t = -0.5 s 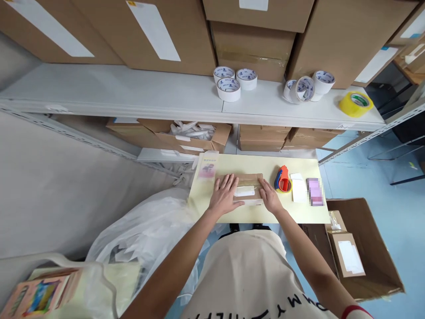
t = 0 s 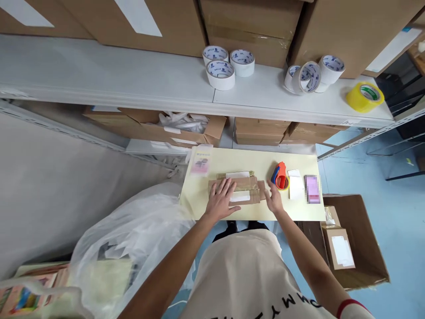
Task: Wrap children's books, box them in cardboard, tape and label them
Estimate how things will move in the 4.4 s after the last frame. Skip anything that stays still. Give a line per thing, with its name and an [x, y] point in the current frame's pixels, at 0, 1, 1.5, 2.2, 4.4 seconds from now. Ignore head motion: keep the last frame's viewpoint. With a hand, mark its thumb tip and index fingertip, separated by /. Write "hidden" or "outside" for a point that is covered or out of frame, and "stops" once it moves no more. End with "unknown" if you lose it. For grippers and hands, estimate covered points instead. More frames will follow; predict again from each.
small cardboard box with white labels: [236, 189] [239, 205] [234, 205] [234, 205] [233, 194]
orange and blue tape dispenser: [280, 176] [252, 195] [249, 200] [252, 200] [264, 192]
left hand: [239, 206]/[235, 183] [224, 192]/[234, 184] [234, 194]/[236, 196] [222, 196]/[222, 200] [253, 206]/[255, 195]
right hand: [264, 190]/[265, 181] [256, 186]/[259, 195] [253, 193]/[255, 198] [253, 197]/[257, 197] [262, 194]/[263, 189]

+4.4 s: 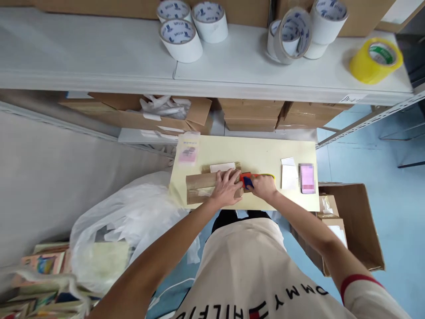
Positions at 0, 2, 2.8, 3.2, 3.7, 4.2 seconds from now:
small cardboard box with white labels: [214, 184] [218, 183] [216, 189] [213, 197] [217, 188] [216, 187]
orange and blue tape dispenser: [251, 182] [267, 179] stops
left hand: [240, 196]/[243, 185] [196, 177]/[205, 169] [214, 189]/[206, 167] [208, 194]/[209, 193] [212, 187]/[212, 171] [203, 188]/[201, 171]
right hand: [248, 184]/[251, 178] [246, 185]/[251, 174] [246, 184]/[252, 180] [239, 197]/[237, 194] [232, 196]/[241, 167] [232, 202]/[246, 171]

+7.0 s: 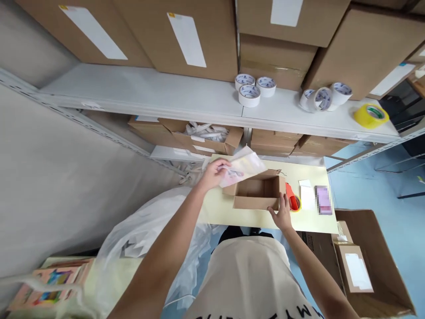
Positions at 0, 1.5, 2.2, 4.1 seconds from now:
small cardboard box with white labels: [258, 191] [257, 185] [256, 187] [251, 200]
orange and blue tape dispenser: [292, 198] [292, 198] [292, 198] [264, 195]
wrapped pink children's book: [240, 167] [256, 187] hidden hidden
left hand: [224, 170]/[230, 167] [239, 205]/[241, 195] [239, 193]/[229, 186] [248, 193]/[251, 187]
right hand: [269, 205]/[280, 192] [279, 201]/[272, 193] [272, 188]/[267, 182] [265, 188]/[277, 197]

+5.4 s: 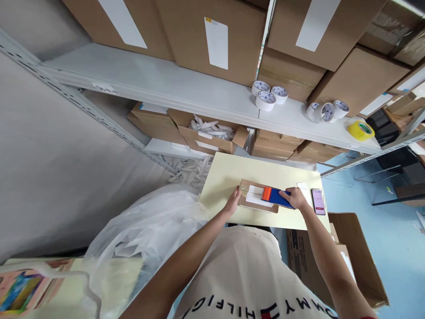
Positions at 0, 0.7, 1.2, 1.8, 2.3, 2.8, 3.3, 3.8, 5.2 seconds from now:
small cardboard box with white labels: [259, 197] [250, 196] [239, 194] [239, 193] [244, 192] [242, 194] [251, 199] [251, 191] [266, 192]
orange and blue tape dispenser: [277, 197] [278, 193] [277, 194] [285, 193] [288, 195] [289, 198] [289, 198] [289, 198] [288, 213]
left hand: [242, 190]/[239, 183] [242, 207]/[251, 182] [259, 212]/[262, 184] [264, 207]/[265, 199] [261, 194]/[259, 182] [224, 193]/[224, 189] [239, 195]/[236, 187] [237, 193]/[232, 179] [278, 196]/[275, 197]
right hand: [278, 190]/[290, 199] [278, 189]/[289, 197] [277, 190]/[285, 195] [268, 194]/[272, 196] [288, 205]/[286, 200] [259, 214]/[267, 189] [268, 197]/[268, 193] [276, 204]/[282, 198] [292, 212]/[283, 221]

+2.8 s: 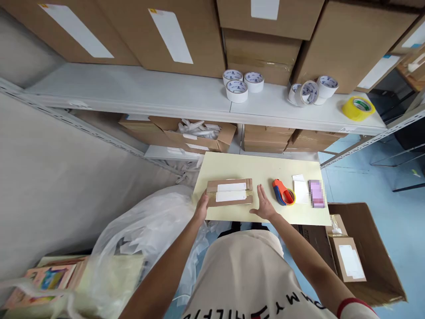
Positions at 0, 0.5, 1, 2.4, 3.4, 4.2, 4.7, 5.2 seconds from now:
small cardboard box with white labels: [230, 192] [240, 197] [241, 188] [253, 189] [249, 190] [247, 186] [244, 189] [245, 180]
orange and blue tape dispenser: [283, 192] [283, 192] [283, 192] [279, 209] [253, 228] [263, 182] [271, 211] [271, 193]
left hand: [206, 194]/[212, 188] [226, 194]/[224, 185] [226, 191]/[222, 178] [269, 192]/[266, 193] [240, 208]/[249, 200] [251, 175]/[253, 169] [252, 174]/[254, 169] [246, 176]/[237, 162]
right hand: [250, 211]/[257, 185] [256, 194]/[259, 189] [268, 200]/[275, 193] [284, 208]/[275, 217] [256, 223]/[247, 234] [266, 174]/[263, 175] [277, 217]/[268, 201] [274, 198]/[271, 187]

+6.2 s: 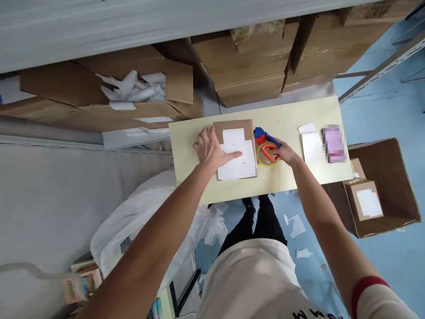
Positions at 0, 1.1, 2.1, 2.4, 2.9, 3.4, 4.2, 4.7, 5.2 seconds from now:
small cardboard box with white labels: [235, 150] [228, 148] [226, 154] [226, 154] [226, 154] [226, 154] [228, 150] [233, 167] [242, 173]
orange and blue tape dispenser: [268, 147] [269, 144] [248, 187] [239, 207] [217, 159] outside outside stops
left hand: [240, 153]/[216, 121] [242, 159]/[229, 131] [231, 198]/[226, 184] [236, 232]/[238, 209] [197, 175]/[194, 153] outside [211, 168]/[206, 163] [209, 174]/[209, 166] [219, 174]/[221, 165]

